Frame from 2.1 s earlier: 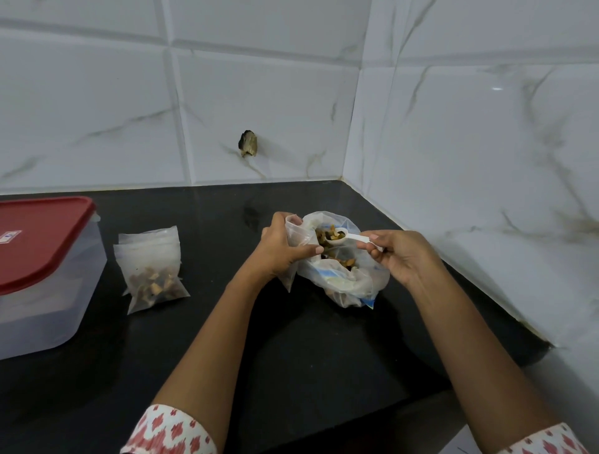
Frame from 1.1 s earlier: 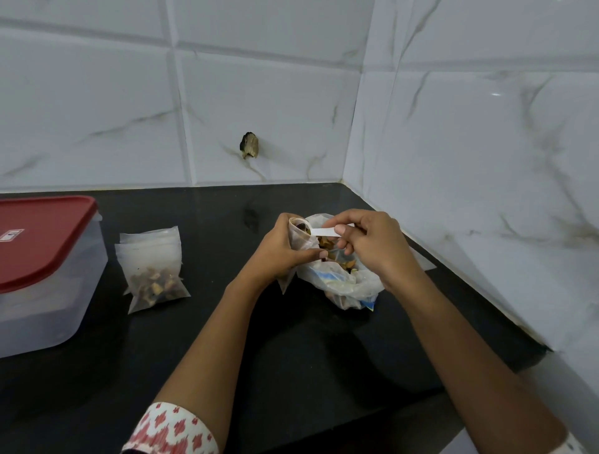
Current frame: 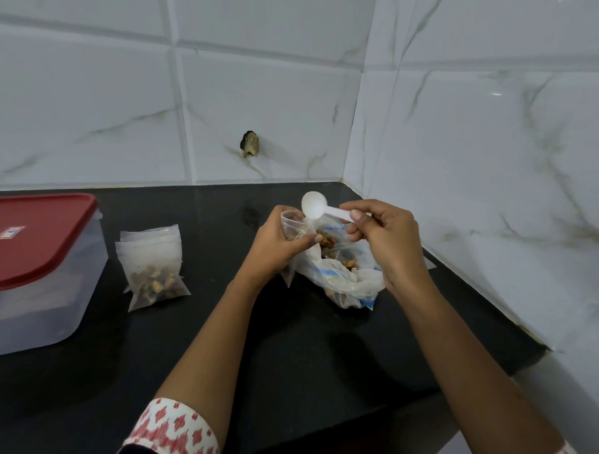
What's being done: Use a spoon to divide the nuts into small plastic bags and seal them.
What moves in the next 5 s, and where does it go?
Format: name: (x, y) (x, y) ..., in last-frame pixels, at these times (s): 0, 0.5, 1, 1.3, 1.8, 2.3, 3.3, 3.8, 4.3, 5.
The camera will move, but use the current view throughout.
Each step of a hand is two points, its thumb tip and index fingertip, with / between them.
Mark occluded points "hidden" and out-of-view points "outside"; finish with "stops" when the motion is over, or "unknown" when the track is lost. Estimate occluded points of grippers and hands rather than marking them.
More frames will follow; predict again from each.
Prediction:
white plastic spoon: (329, 211) (334, 252) stops
small clear zip bag: (293, 239) (289, 230) (275, 221) (276, 228) (265, 221) (271, 216) (274, 224) (281, 229) (268, 229) (166, 274)
left hand: (320, 233)/(303, 211) (316, 223)/(291, 201) (284, 211)/(269, 186) (275, 213)/(272, 208) (246, 192)/(250, 188) (259, 186)/(263, 191) (264, 198)/(264, 203) (272, 199)/(272, 209) (250, 196)/(252, 209) (132, 262)/(124, 254)
right hand: (356, 211)/(341, 203) (313, 218)/(311, 208) (304, 208)/(289, 208) (305, 208)/(293, 209) (296, 202)/(297, 182) (294, 195)/(305, 172) (290, 198)/(301, 180) (297, 204)/(306, 191) (289, 200)/(295, 187) (176, 254)/(171, 265)

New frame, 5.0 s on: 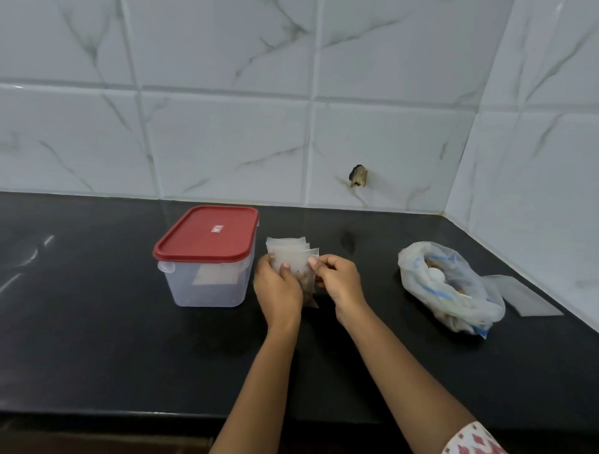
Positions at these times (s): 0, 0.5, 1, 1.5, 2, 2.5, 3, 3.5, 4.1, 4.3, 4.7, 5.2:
white plastic spoon: (440, 277) (440, 277) (440, 277) (440, 277) (440, 277) (440, 277) (440, 277) (440, 277) (440, 277) (443, 281) (452, 275) (451, 283)
small clear zip bag: (298, 273) (296, 274) (285, 282) stops
small clear zip bag: (523, 296) (523, 296) (523, 296) (523, 296) (526, 278) (543, 273) (471, 241) (421, 254) (422, 249) (427, 259) (418, 271) (415, 274)
left hand: (282, 260)/(274, 253) (279, 259)/(273, 256) (318, 243)/(291, 216) (462, 250)/(442, 219) (546, 273)/(500, 265) (545, 284)/(522, 251) (438, 234)/(455, 210) (433, 278)/(415, 226) (445, 266)/(423, 235) (455, 274)/(423, 243) (436, 292)/(415, 255) (439, 285)/(418, 256)
right hand: (310, 259)/(306, 267) (309, 255)/(301, 261) (356, 234)/(352, 220) (506, 233)/(499, 220) (521, 288)/(515, 281) (555, 292)/(544, 269) (479, 229)/(482, 230) (426, 246)/(424, 227) (457, 249)/(447, 253) (449, 286)/(447, 287) (459, 268)/(455, 271) (464, 277)/(451, 273)

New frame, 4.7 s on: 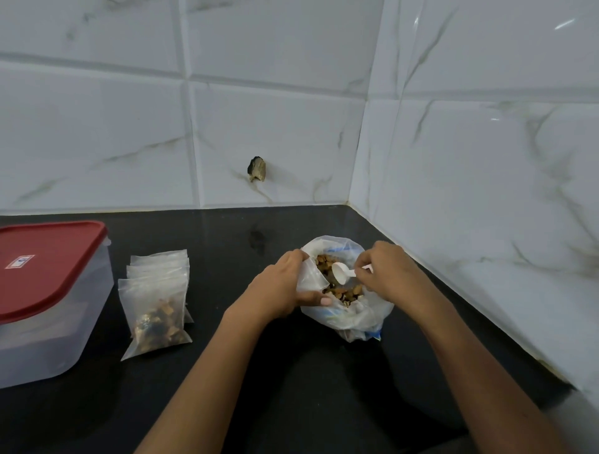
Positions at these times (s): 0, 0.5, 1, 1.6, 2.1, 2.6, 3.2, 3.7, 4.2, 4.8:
white plastic spoon: (350, 272) (348, 283) (345, 288) (369, 281) (355, 255) (324, 264) (368, 277) (352, 288) (362, 289) (373, 277)
small clear zip bag: (310, 279) (307, 283) (307, 283) (307, 269) (313, 270) (305, 269) (306, 275) (304, 293) (314, 294) (305, 275)
left hand: (333, 297)/(312, 256) (335, 289)/(314, 257) (334, 280)/(312, 254) (336, 273)/(313, 238) (350, 282)/(325, 248) (333, 272)/(319, 248) (329, 285)/(307, 253) (327, 289)/(299, 261) (337, 288)/(315, 263) (332, 275)/(305, 239)
right hand: (354, 266)/(353, 268) (359, 276)/(347, 272) (359, 281)/(349, 276) (391, 288)/(379, 285) (376, 258)/(363, 257) (345, 258)/(328, 258) (382, 278)/(372, 267) (366, 280)/(352, 276) (374, 289)/(364, 287) (390, 281)/(380, 279)

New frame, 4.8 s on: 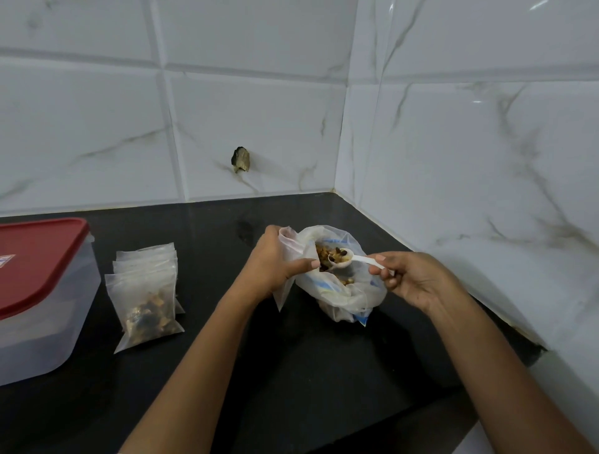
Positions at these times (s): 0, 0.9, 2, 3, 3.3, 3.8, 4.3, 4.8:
white plastic spoon: (358, 259) (317, 249) (340, 257) (332, 264) (325, 266) (341, 269) (340, 269) (357, 259)
small clear zip bag: (292, 260) (296, 259) (289, 272) (294, 274) (295, 275) (301, 273) (301, 272) (290, 262)
left hand: (319, 259)/(291, 226) (326, 262)/(307, 234) (307, 275)/(282, 242) (312, 277)/(292, 250) (314, 274)/(294, 249) (323, 271)/(306, 244) (327, 266)/(303, 241) (323, 259)/(291, 232)
right hand: (375, 262)/(365, 261) (336, 239)/(323, 240) (354, 253)/(344, 247) (346, 259)/(336, 252) (338, 260)/(327, 258) (351, 271)/(341, 269) (351, 267)/(342, 266) (373, 265)/(361, 259)

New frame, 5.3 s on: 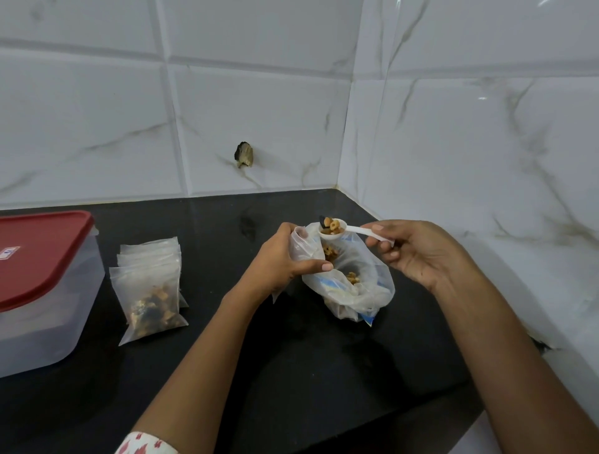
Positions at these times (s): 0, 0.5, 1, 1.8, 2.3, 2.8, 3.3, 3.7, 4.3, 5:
white plastic spoon: (352, 229) (315, 246) (302, 243) (347, 256) (334, 250) (341, 262) stops
small clear zip bag: (302, 255) (296, 254) (292, 256) (288, 250) (292, 252) (257, 238) (260, 244) (261, 249) (261, 248) (253, 244)
left hand: (331, 260)/(308, 227) (329, 259)/(306, 229) (320, 251)/(300, 229) (314, 242)/(297, 225) (319, 248)/(294, 228) (259, 225)/(249, 216) (245, 226)/(252, 226) (263, 228)/(261, 227) (258, 225)/(260, 230) (234, 214)/(240, 216)
right hand: (372, 232)/(361, 231) (329, 235)/(318, 238) (339, 260)/(319, 253) (360, 257)/(353, 247) (335, 239)/(339, 242) (276, 219)/(271, 213) (277, 221)/(277, 205) (278, 223)/(276, 209) (274, 228)/(282, 210) (268, 223)/(277, 206)

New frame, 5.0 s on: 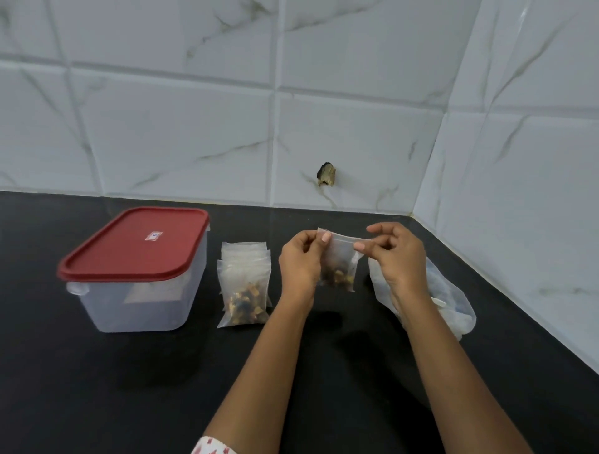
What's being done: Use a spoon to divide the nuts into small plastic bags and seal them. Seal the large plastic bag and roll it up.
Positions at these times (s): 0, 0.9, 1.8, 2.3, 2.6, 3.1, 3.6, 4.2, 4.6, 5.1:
white plastic spoon: (436, 301) (436, 301) hidden hidden hidden (466, 268) (475, 283) (488, 297) (488, 297) hidden
large white plastic bag of nuts: (432, 296) (432, 296) (432, 296) (432, 296) (432, 296) (432, 296) (432, 296) (433, 296) (377, 268) (370, 263)
small clear zip bag: (339, 260) (246, 288) (245, 301) stops
left hand: (325, 230)/(330, 233) (228, 278)/(217, 270) (323, 253)/(313, 228) (425, 278)/(419, 275) (416, 280)/(414, 276) (451, 265)/(454, 249) (489, 293)/(489, 283) (388, 256)/(375, 240) (344, 244)/(325, 252) (323, 255)/(305, 240)
right hand: (354, 243)/(366, 228) (267, 275)/(268, 257) (387, 232)/(379, 218) (436, 284)/(427, 282) (427, 293)/(420, 280) (464, 279)/(459, 261) (486, 301)/(475, 295) (447, 291)/(458, 284) (396, 268)/(391, 260) (407, 260)/(392, 244)

